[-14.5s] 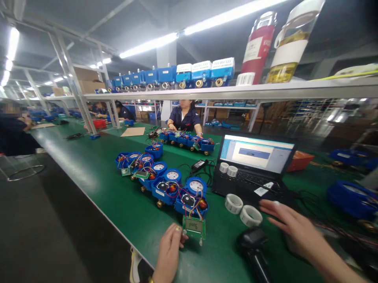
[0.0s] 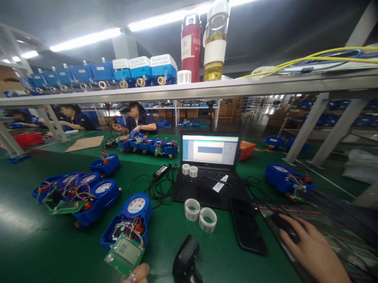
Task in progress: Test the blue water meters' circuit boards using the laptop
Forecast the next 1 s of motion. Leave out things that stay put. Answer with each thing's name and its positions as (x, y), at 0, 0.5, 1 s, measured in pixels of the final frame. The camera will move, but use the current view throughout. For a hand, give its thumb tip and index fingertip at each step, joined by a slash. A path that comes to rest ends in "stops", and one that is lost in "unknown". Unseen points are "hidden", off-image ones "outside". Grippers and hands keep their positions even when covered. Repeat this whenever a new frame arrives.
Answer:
right hand: (282, 228)/(280, 215) (284, 229)/(282, 216) (252, 231)/(251, 221)

